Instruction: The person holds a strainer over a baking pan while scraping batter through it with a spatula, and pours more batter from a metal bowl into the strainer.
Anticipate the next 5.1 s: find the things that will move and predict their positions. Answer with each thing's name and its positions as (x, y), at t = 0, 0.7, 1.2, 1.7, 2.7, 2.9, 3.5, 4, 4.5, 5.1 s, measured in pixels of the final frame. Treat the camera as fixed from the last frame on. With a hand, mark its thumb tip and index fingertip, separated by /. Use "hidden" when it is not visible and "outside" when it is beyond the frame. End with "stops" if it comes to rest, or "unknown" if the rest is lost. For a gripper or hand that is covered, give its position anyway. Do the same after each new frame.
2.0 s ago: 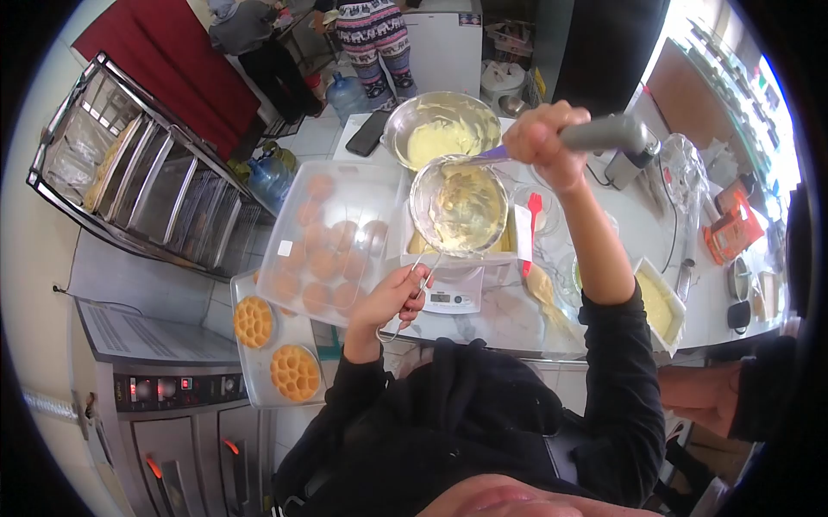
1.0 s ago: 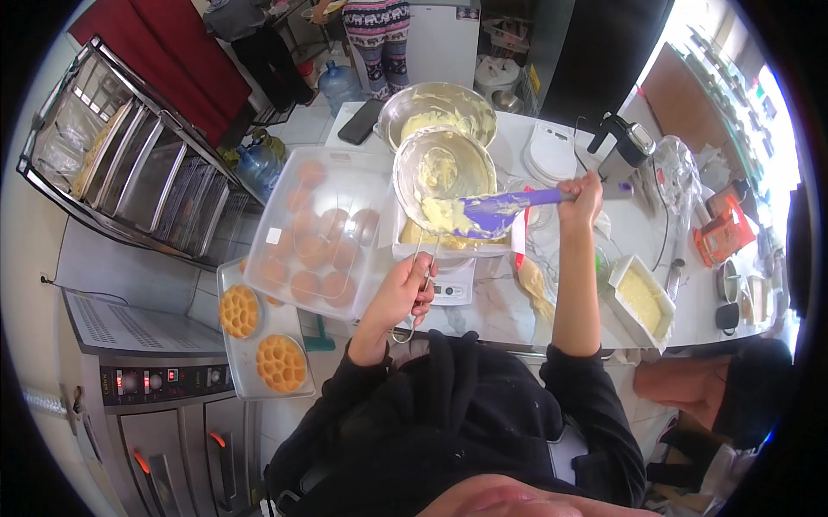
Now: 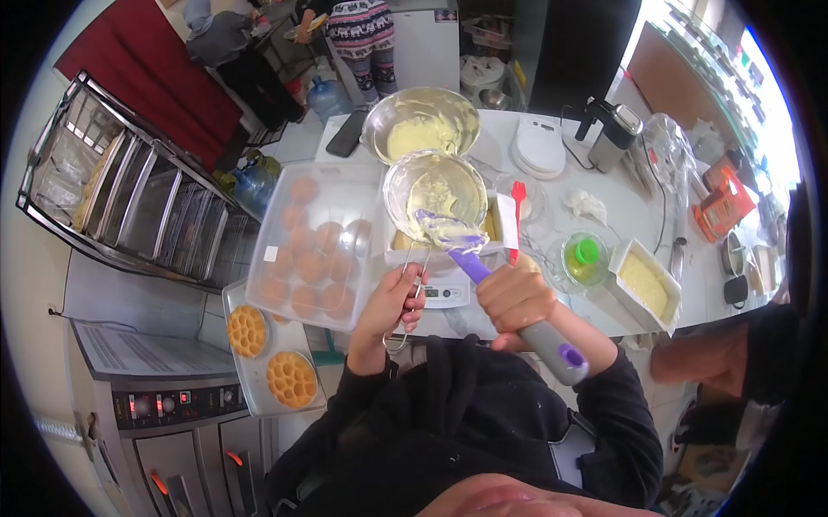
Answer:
metal mesh strainer: (435, 199) (451, 208) (460, 204) (448, 203) (437, 201) (438, 197) (438, 200) (437, 199) (439, 200) (433, 192)
purple spatula with gray handle: (489, 283) (487, 251) (489, 247) (500, 236) (482, 213) (503, 194) (527, 210) (497, 241) (477, 238) (473, 256)
left hand: (414, 266)/(424, 283) (437, 271)/(442, 289) (444, 271)/(447, 290) (438, 275)/(440, 295) (429, 266)/(433, 284) (421, 263)/(427, 283) stops
right hand: (499, 342)/(513, 326) (479, 281)/(493, 282) (472, 281)/(498, 284) (475, 258)/(506, 256) (461, 221)/(487, 223) (506, 198)/(521, 211) (553, 220)/(556, 229) (501, 254)/(515, 264) (471, 259)/(488, 266) (465, 296)/(485, 289)

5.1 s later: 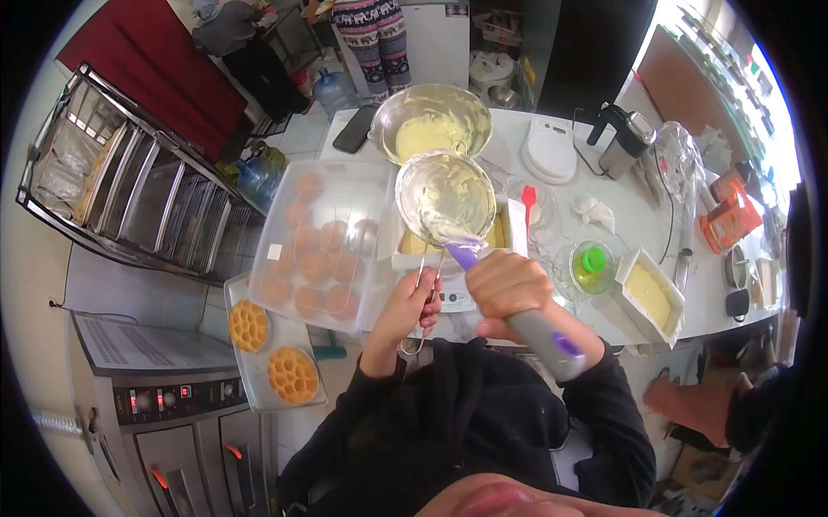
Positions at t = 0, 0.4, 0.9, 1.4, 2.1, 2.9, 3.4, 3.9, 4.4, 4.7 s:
metal mesh strainer: (445, 199) (445, 200) (448, 208) (447, 212) (448, 203) (445, 204) (440, 200) (435, 202) (439, 194) (431, 186)
purple spatula with gray handle: (489, 278) (480, 273) (547, 234) (546, 187) (560, 176) (557, 189) (565, 217) (618, 241) (575, 249) (586, 251)
left hand: (432, 272)/(437, 293) (432, 271)/(435, 292) (433, 279)/(440, 298) (427, 284)/(434, 305) (426, 274)/(430, 294) (425, 273)/(429, 292) (418, 268)/(424, 287) (410, 269)/(417, 287) (417, 265)/(424, 282) (399, 258)/(407, 274)
right hand: (481, 320)/(499, 311) (456, 319)/(485, 311) (578, 237)/(564, 255) (597, 161)/(587, 187) (593, 120)/(596, 159) (553, 139)/(564, 184) (546, 193)/(545, 229) (660, 233)/(648, 260) (562, 247)/(566, 258) (587, 249)/(579, 257)

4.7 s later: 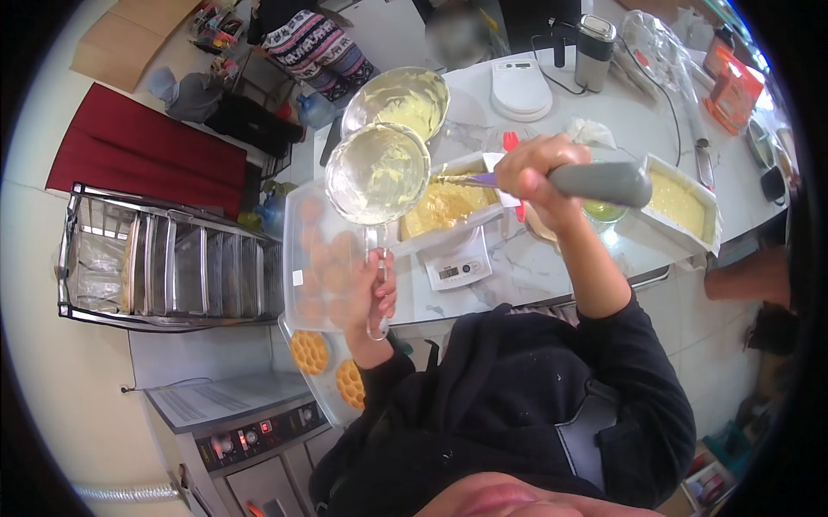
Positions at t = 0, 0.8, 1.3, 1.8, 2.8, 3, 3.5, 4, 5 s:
metal mesh strainer: (378, 174) (368, 191) (364, 192) (361, 195) (384, 189) (384, 183) (390, 186) (396, 190) (393, 182)
purple spatula with gray handle: (520, 181) (501, 163) (524, 156) (515, 159) (535, 165) (531, 167) (564, 170) (541, 138) (526, 136)
left hand: (370, 250)/(387, 261) (344, 271)/(364, 287) (339, 273)/(358, 289) (333, 276)/(355, 291) (333, 260)/(340, 277) (323, 247)/(329, 267) unknown
right hand: (514, 179)/(521, 189) (524, 121)/(534, 154) (542, 127)/(551, 158) (524, 132)/(538, 162) (613, 152)/(580, 169) (592, 147)/(564, 163) (576, 168)/(552, 159) (571, 115)/(543, 124) (563, 123)/(531, 125)

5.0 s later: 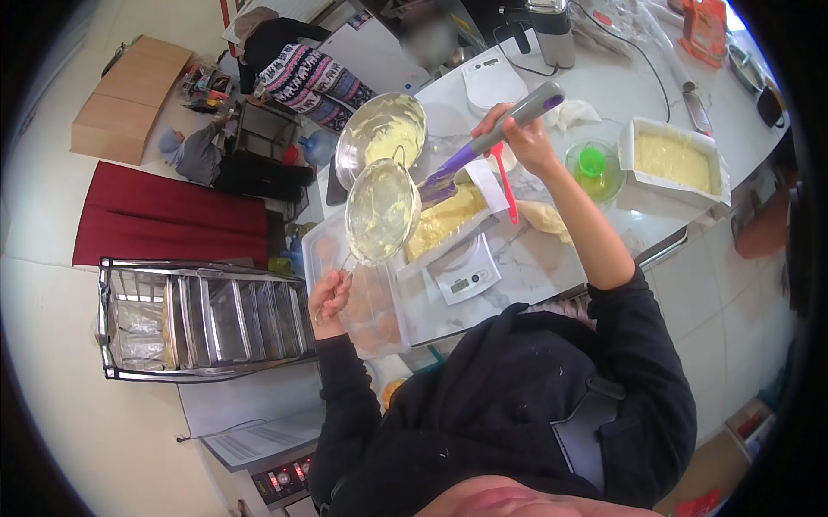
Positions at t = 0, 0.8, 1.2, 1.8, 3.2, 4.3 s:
metal mesh strainer: (383, 213) (376, 197) (380, 192) (348, 210) (342, 227) (351, 194)
purple spatula with gray handle: (481, 143) (473, 172) (472, 197) (466, 256) (456, 260) (525, 171)
left hand: (331, 269)/(339, 290) (334, 264)/(344, 285) (342, 262)/(354, 282) (306, 277)/(322, 300) (295, 279)/(308, 293) (300, 263)/(298, 260)
right hand: (510, 120)/(487, 130) (493, 178)/(474, 166) (479, 232)/(472, 199) (487, 287)/(479, 275) (470, 276)/(478, 263) (581, 138)/(572, 147)

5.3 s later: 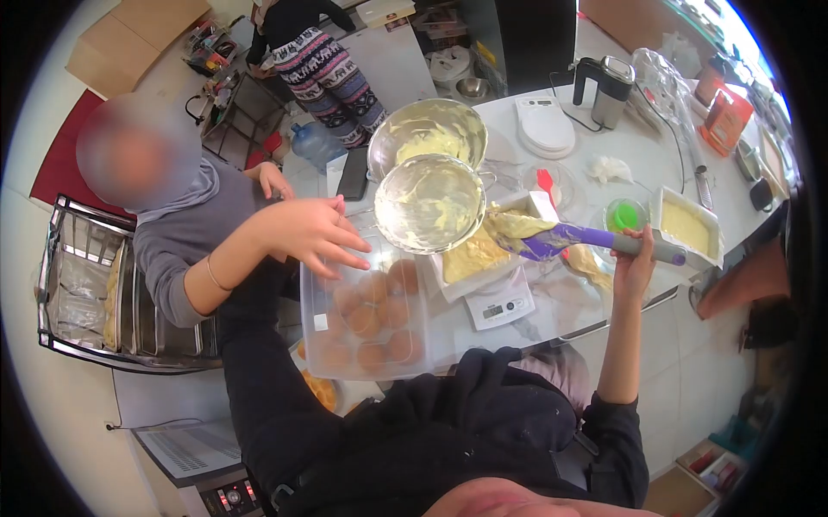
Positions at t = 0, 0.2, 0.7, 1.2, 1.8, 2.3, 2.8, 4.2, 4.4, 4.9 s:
metal mesh strainer: (430, 204) (432, 210) (457, 231) (460, 219) (469, 213) (470, 224) stops
purple spatula with gray handle: (589, 237) (588, 230) (594, 222) (590, 217) (597, 219) (608, 197) (612, 197) (519, 0) (508, 32) (505, 5)
large steel mixing bowl: (428, 140) (428, 140) (428, 140) (428, 140) (428, 140) (428, 140) (426, 148) (380, 106) (379, 123) (382, 126)
left hand: (340, 208)/(353, 243) (353, 210)/(360, 227) (374, 241)/(392, 253) (371, 235)/(388, 249) (365, 206)/(371, 226) (369, 347)/(379, 365) (373, 148)/(367, 152) (261, 135)/(267, 133) (239, 143)/(243, 136) (255, 129)/(252, 168)
right hand: (651, 229)/(638, 233) (648, 221)/(637, 225) (644, 211)/(634, 209) (644, 207)/(635, 210) (646, 208)/(637, 207) (651, 185)/(639, 187) (666, 205)/(655, 206) outside (593, 10)/outside (586, 18)/(533, 3)

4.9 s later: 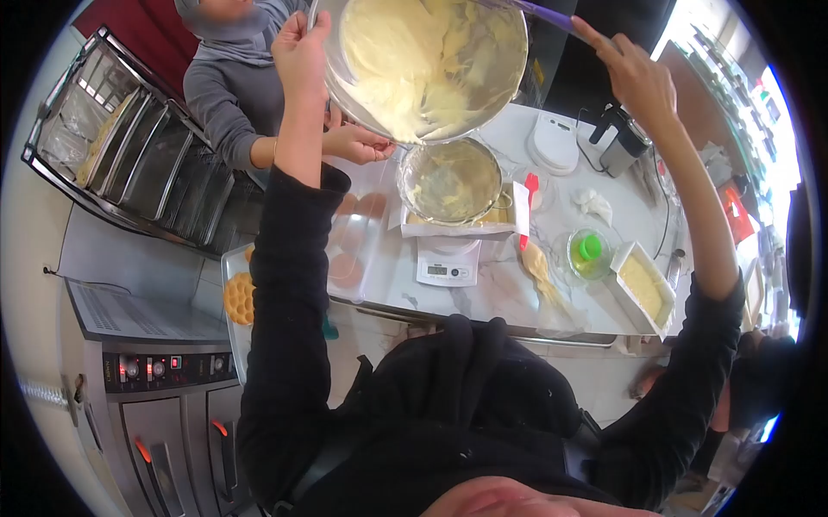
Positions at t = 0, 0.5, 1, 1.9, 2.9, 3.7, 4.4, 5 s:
purple spatula with gray handle: (556, 18) (503, 114) (526, 148) (531, 77) (569, 60) (528, 111) (628, 57) (516, 167)
large steel mixing bowl: (420, 54) (439, 42) (436, 50) (428, 50) (443, 52) (468, 41) (471, 55) (450, 48)
left hand: (326, 15)/(308, 41) (340, 35)/(320, 68) (347, 61)/(331, 95) (324, 64)/(308, 98) (349, 60)/(327, 98) (357, 58)/(339, 96) (366, 64)/(342, 106) (347, 84)/(339, 120)
right hand: (618, 56)/(577, 23) (543, 151)/(529, 118) (597, 167)/(572, 145) (607, 92)/(569, 71) (637, 103)/(603, 68) (581, 151)/(567, 116) (691, 135)/(669, 89) (558, 228)/(552, 188)

